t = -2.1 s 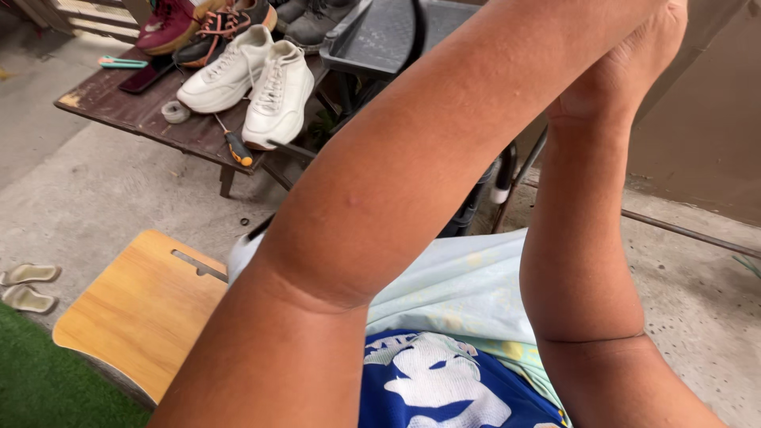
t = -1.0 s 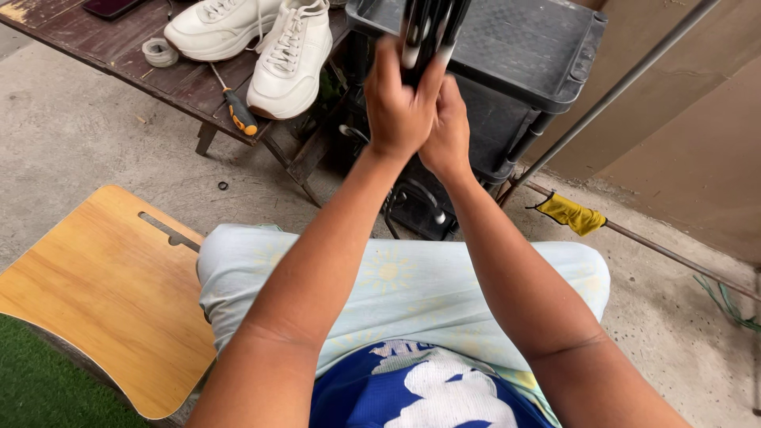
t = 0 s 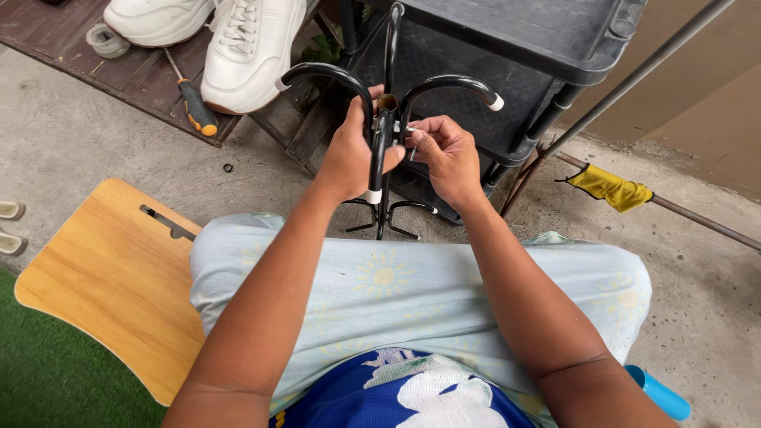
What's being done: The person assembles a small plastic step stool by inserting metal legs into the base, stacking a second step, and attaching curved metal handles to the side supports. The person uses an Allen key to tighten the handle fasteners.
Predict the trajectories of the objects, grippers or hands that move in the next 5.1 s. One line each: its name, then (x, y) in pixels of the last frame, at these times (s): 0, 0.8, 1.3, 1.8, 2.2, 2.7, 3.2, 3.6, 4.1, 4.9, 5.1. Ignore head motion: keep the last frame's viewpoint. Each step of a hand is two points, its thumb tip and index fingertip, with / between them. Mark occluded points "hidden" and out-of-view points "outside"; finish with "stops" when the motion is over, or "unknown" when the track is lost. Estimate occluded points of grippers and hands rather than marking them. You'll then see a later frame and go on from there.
black metal coat rack pole with hooks: (384, 137) (400, 137) (402, 131) (401, 125) (399, 127) (391, 137) stops
curved black hook with white tips: (430, 83) (452, 88) (455, 78) (457, 65) (460, 87) (453, 79) (453, 85) (452, 79) (454, 74) (449, 86) (447, 83)
silver Allen key: (413, 138) hidden hidden hidden hidden hidden hidden (430, 132) (438, 109) (421, 142) (421, 143)
left hand: (396, 150)/(379, 97) (429, 118)/(390, 109) (428, 119)/(394, 115) (430, 112)/(394, 104) (431, 122)/(399, 106) (432, 104)/(401, 64) (430, 106)/(398, 90) (433, 112)/(397, 84) (432, 111)/(400, 84) (418, 140)/(385, 116) (417, 142)/(385, 117)
right hand: (416, 129)/(413, 130) (430, 127)/(432, 135) (416, 148)/(417, 130) (426, 139)/(427, 135) (429, 127)/(430, 121) (420, 142)/(425, 162) (444, 135)/(428, 124) (445, 115)/(438, 120) (431, 123)/(440, 105) (421, 162)/(421, 154) (422, 164)/(425, 145)

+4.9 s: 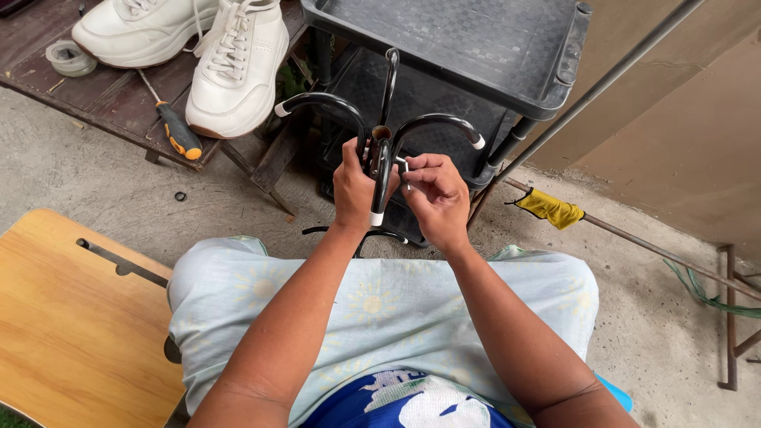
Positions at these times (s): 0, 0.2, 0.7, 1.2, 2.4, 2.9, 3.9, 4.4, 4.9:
silver Allen key: (405, 166) (405, 167) (413, 149) (411, 161) (412, 150) (415, 161) hidden hidden hidden
right hand: (405, 184)/(406, 177) (406, 186)/(409, 169) (414, 137)/(405, 132) (405, 179)/(403, 174) (422, 144)/(407, 153) (419, 167)/(418, 168) (406, 151)/(403, 151) (402, 159)/(404, 153) (405, 157)/(409, 154)

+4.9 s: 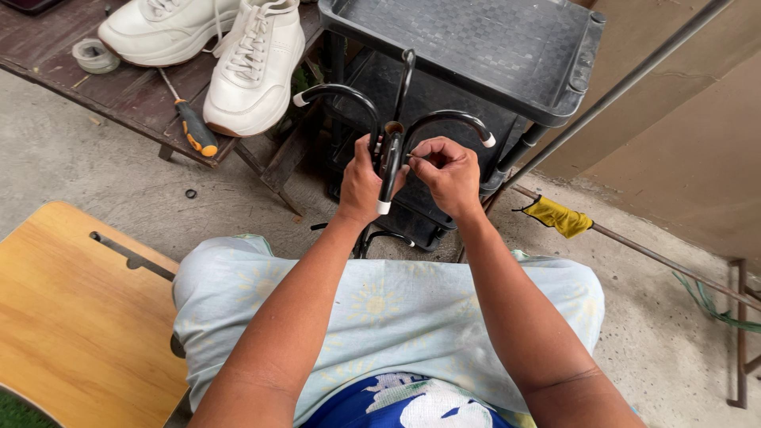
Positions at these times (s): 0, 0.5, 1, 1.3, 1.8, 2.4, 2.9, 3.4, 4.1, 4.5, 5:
curved black hook with white tips: (440, 114) (443, 110) (443, 111) (546, 23) (492, 45) (489, 53) stops
silver Allen key: hidden hidden hidden hidden hidden (465, 194) (421, 192) (441, 138) (428, 129) (419, 144) (425, 134)
small metal screw: (409, 157) (534, 71) (518, 78) stops
left hand: (409, 168)/(381, 138) (412, 165)/(385, 137) (414, 164)/(384, 137) (414, 165)/(384, 137) (410, 157)/(386, 134) (421, 160)/(376, 119) (413, 149)/(370, 130) (411, 153)/(382, 129) (407, 156)/(391, 130) (407, 151)/(387, 128) (404, 153)/(382, 131)
right hand: (414, 157)/(418, 154) (537, 78)/(541, 80) (479, 119)/(473, 114) (591, 56)/(579, 64) (501, 71)/(517, 57) (456, 173)/(437, 154) (430, 175)/(417, 183) (433, 139)/(425, 134) (425, 131)/(423, 133) (421, 131)/(418, 134) (414, 140)/(419, 138)

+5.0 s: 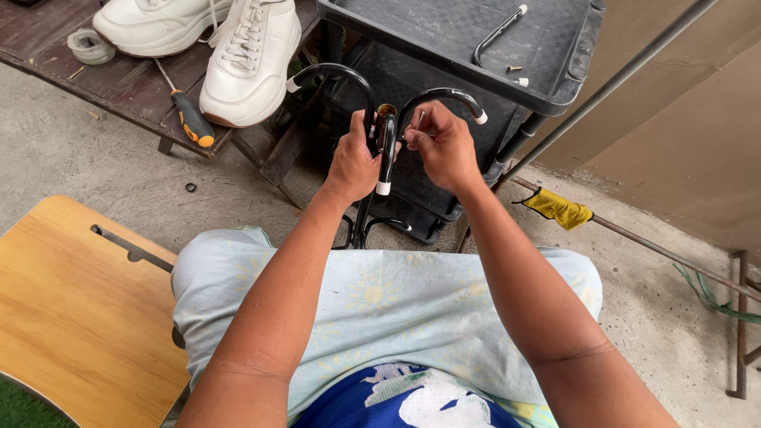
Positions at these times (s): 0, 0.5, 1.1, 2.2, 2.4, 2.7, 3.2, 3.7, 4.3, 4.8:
silver Allen key: (419, 125) (409, 151) (413, 149) (414, 126) (419, 137) (408, 155) (418, 156) hidden hidden hidden
small metal screw: (402, 139) (401, 142) (400, 141) (400, 139) (401, 140) (403, 141) (402, 141) (400, 141) (403, 141) (455, 108)
right hand: (408, 130)/(413, 128) (402, 161)/(412, 157) (408, 162)/(416, 155) (409, 121)/(413, 130) (412, 124)/(412, 128) (401, 151)/(401, 148) (418, 132)/(407, 148) (405, 145)/(407, 143) (406, 144)/(411, 144) (487, 116)/(489, 118)

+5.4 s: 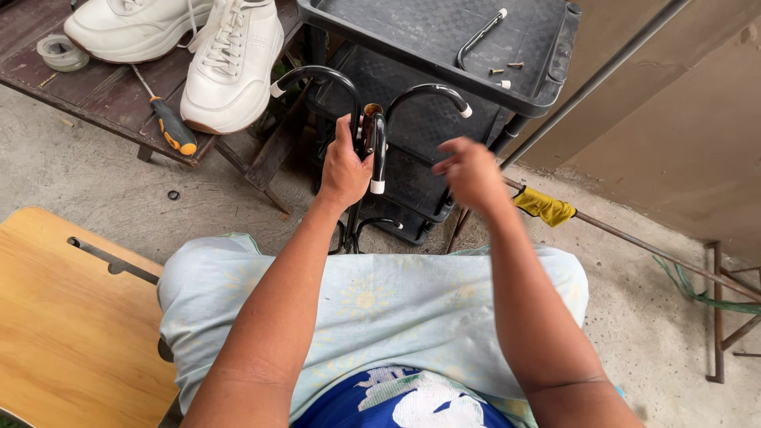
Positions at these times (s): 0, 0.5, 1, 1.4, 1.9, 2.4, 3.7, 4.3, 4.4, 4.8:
silver Allen key: hidden (400, 174) (398, 181) (405, 177) (406, 177) hidden (396, 170) (403, 154) (403, 164) (396, 159)
left hand: (383, 145)/(363, 120) (384, 149)/(366, 123) (388, 150)/(367, 123) (386, 151)/(368, 121) (394, 153)/(373, 124) (391, 152)/(371, 124) (389, 160)/(371, 129) stops
right hand: (463, 166)/(445, 145) (396, 151)/(390, 156) (392, 155)/(390, 163) (395, 152)/(394, 159) (396, 156)/(397, 162) (393, 171)/(386, 154) (391, 182)/(397, 188) (409, 139)/(405, 148) (404, 164)/(406, 165) (390, 156)/(390, 163)

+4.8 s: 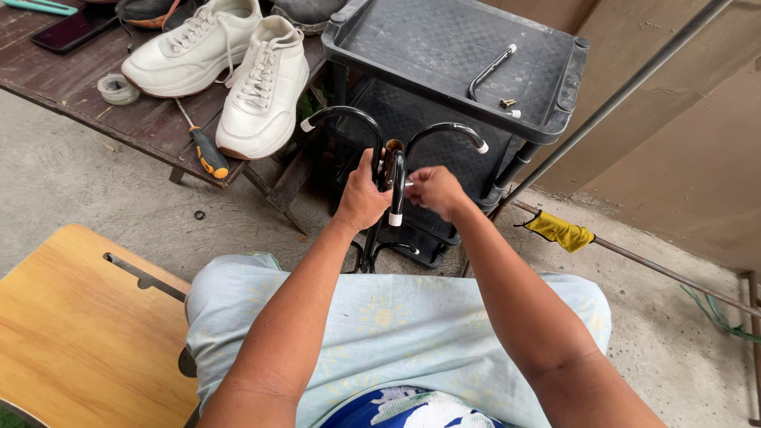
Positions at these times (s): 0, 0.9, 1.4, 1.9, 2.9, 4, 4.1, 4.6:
silver Allen key: (411, 184) (415, 176) (415, 196) (422, 181) (420, 193) (420, 208) (422, 209) hidden
right hand: (406, 181)/(406, 188) (421, 161)/(412, 162) (409, 208)/(417, 210) (414, 168)/(415, 176) (423, 201)/(423, 195) (411, 188)/(409, 190) (410, 185)/(410, 189) (410, 184)/(408, 196)

